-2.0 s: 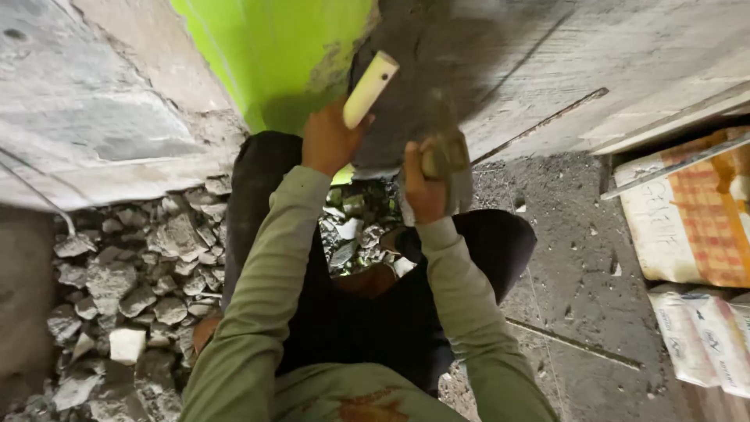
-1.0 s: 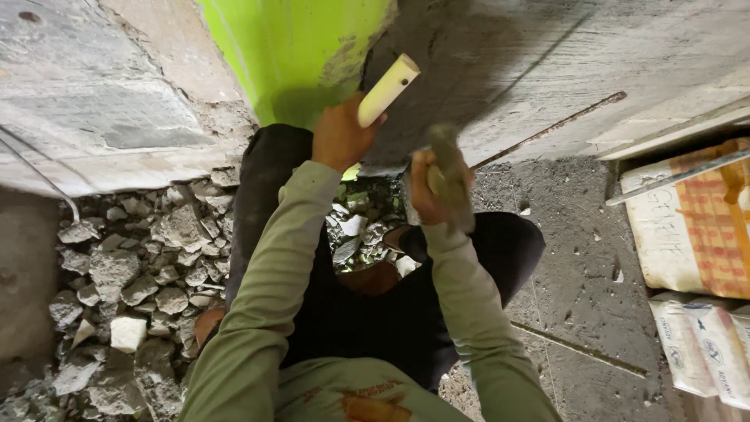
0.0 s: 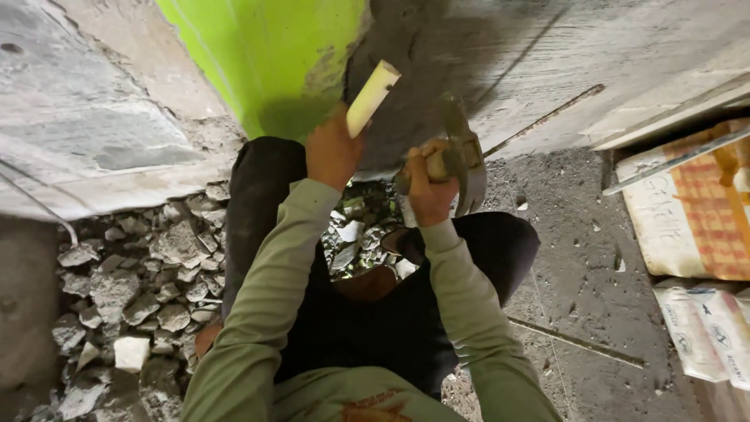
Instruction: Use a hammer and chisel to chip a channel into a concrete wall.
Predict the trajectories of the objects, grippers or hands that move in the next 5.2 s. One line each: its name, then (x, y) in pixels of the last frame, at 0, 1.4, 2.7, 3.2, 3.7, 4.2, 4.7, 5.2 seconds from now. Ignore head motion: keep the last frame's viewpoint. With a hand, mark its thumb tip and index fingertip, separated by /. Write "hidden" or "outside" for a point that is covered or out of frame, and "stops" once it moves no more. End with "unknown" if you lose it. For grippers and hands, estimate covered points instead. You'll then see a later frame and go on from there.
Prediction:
claw hammer: (461, 155) (422, 143) (434, 141) (444, 144) (410, 132) (443, 157) (410, 134) (442, 148)
right hand: (414, 147)/(422, 154) (386, 145)/(393, 148) (401, 149)/(401, 148) (405, 147)/(407, 153) (389, 151)/(398, 114) (403, 154)/(412, 167) (375, 150)/(387, 149) (398, 146)/(406, 155)

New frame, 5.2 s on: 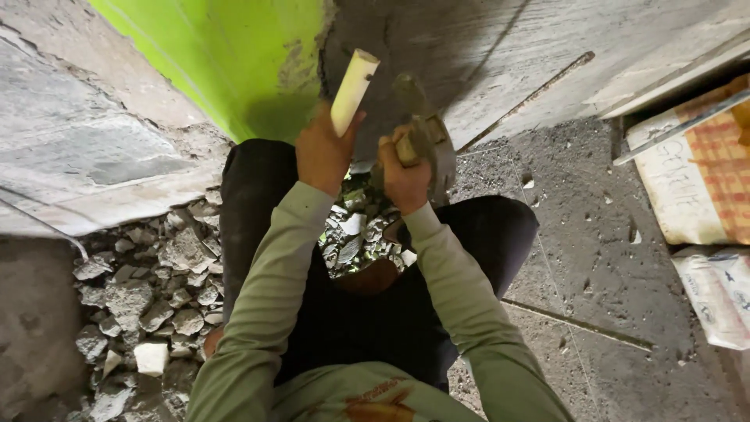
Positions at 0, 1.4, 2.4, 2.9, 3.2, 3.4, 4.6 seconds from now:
chisel with cream plastic pipe handle: (353, 93) (363, 101) (346, 81) (345, 78) (340, 83) (341, 87) (338, 89)
claw hammer: (428, 136) (437, 106) (404, 183) (401, 157) (383, 154) (379, 118) (373, 118)
left hand: (362, 116)/(333, 124) (367, 127)/(345, 115) (355, 112)/(329, 108) (341, 112)/(327, 106) (338, 113)/(325, 110) (341, 117)/(326, 111) (346, 118)/(330, 112)
right hand: (382, 137)/(391, 146) (392, 136)/(435, 118) (380, 156)/(382, 152) (375, 142)/(378, 107) (361, 146)/(364, 132) (349, 121)/(369, 128) (358, 137)/(361, 142)

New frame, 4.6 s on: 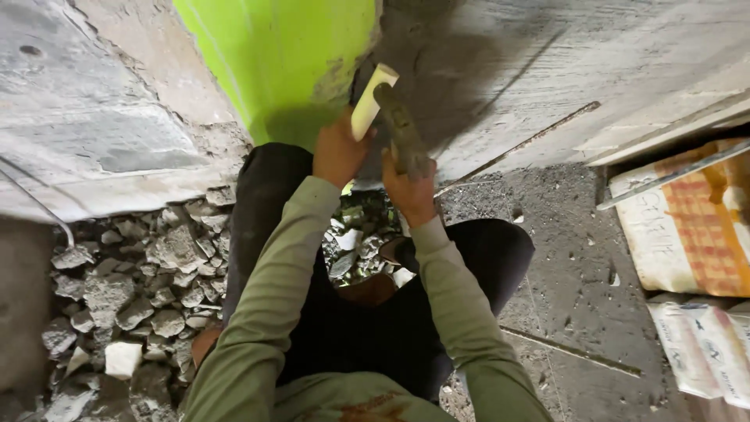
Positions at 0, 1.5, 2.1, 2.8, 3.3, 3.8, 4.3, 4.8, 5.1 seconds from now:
chisel with cream plastic pipe handle: (369, 103) (360, 130) (362, 125) (361, 124) (361, 122) (355, 125) (347, 119) (349, 113) (353, 116)
claw hammer: (403, 132) (421, 180) (415, 181) (426, 161) (396, 180) (436, 140) (437, 161) (461, 105) (435, 147)
left hand: (374, 130)/(358, 123) (367, 143)/(356, 136) (372, 139)/(355, 138) (371, 139)/(354, 139) (363, 143)/(344, 141) (345, 150)/(331, 139) (337, 141)/(319, 131) (337, 138)/(316, 134) (353, 139)/(328, 144)
right hand: (387, 148)/(389, 153) (390, 154)/(407, 172) (387, 149)/(396, 174) (395, 147)/(419, 114) (372, 177)/(387, 177) (387, 143)/(396, 167) (393, 181)/(416, 186) (409, 131)/(431, 104) (390, 161)/(400, 159)

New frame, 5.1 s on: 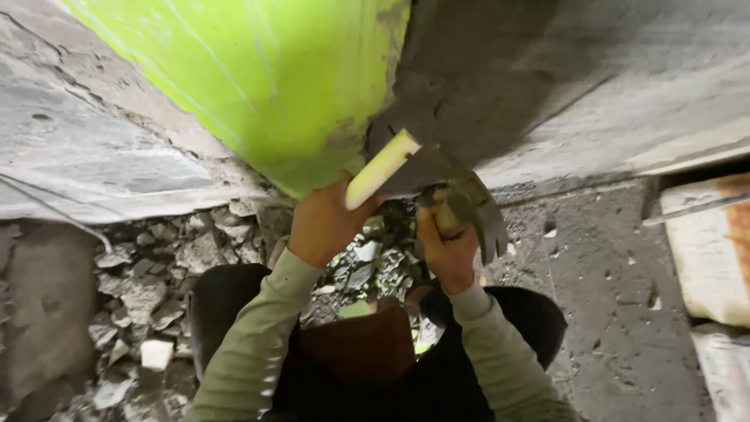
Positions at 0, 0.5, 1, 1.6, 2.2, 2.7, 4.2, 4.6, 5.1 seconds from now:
claw hammer: (468, 204) (476, 215) (440, 200) (445, 228) (445, 217) (401, 237) (419, 197) (459, 211) (444, 235)
left hand: (378, 198)/(352, 197) (385, 198)/(357, 202) (381, 191)/(359, 190) (379, 190)/(357, 193) (380, 186)/(356, 188) (378, 197)/(365, 191) (381, 187)/(366, 194) (361, 192)/(344, 191) (364, 187)/(348, 190)
right hand: (417, 216)/(429, 213) (425, 205)/(433, 198) (412, 209)/(423, 203) (413, 212)/(428, 202) (416, 207)/(424, 180) (401, 223)/(403, 246) (397, 210)/(410, 203) (422, 203)/(434, 201) (419, 215)/(429, 234)

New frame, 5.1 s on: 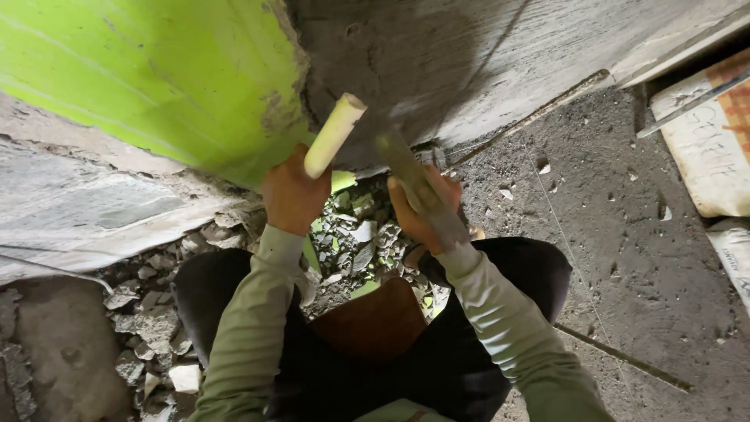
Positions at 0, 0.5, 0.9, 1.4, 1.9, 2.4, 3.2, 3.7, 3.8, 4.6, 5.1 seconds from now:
claw hammer: (420, 191) (384, 205) (428, 213) (418, 192) (392, 178) (402, 163) (427, 159) (393, 153) (400, 160) (387, 201) (372, 165)
left hand: (328, 162)/(313, 169) (342, 162)/(331, 166) (338, 162)/(326, 169) (339, 159)/(332, 168) (341, 162)/(330, 173) (343, 157)/(335, 168) (348, 160)/(337, 167) (348, 160)/(343, 169) (347, 164)/(343, 171) (343, 162)/(337, 168) (343, 159)/(340, 165)
right hand: (389, 176)/(405, 194) (385, 187)/(365, 182) (388, 189)/(392, 190) (387, 174)/(390, 166) (374, 172)/(361, 138) (381, 166)/(368, 122) (393, 151)/(405, 164) (375, 160)/(382, 173) (383, 166)/(364, 120) (378, 191)/(381, 183) (372, 177)/(379, 198)

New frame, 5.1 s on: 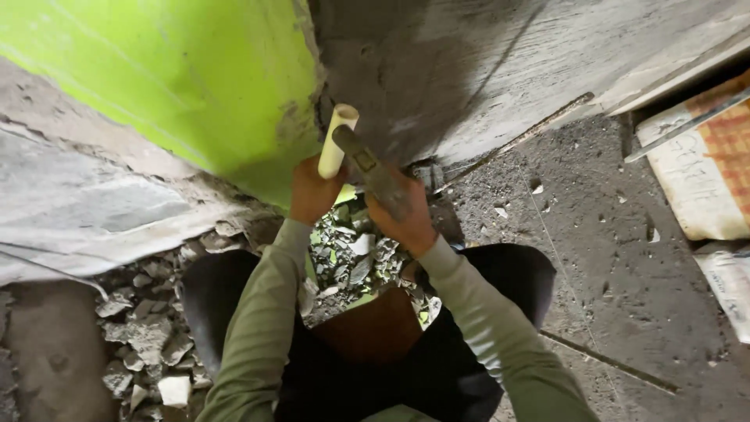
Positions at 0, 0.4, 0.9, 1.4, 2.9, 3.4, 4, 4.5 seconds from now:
claw hammer: (370, 171) (410, 155) (411, 158) (419, 154) (404, 173) (394, 182) stops
left hand: (343, 167)/(340, 172) (327, 168)/(319, 167) (315, 173)/(309, 168) (327, 172)/(323, 165) (338, 168)/(325, 172) stops
right hand: (370, 183)/(376, 203) (395, 168)/(404, 179) (390, 179)/(403, 188) (392, 164)/(404, 170) (378, 175)/(386, 174) (380, 182)/(385, 198) (377, 175)/(380, 190) (375, 178)/(388, 199)

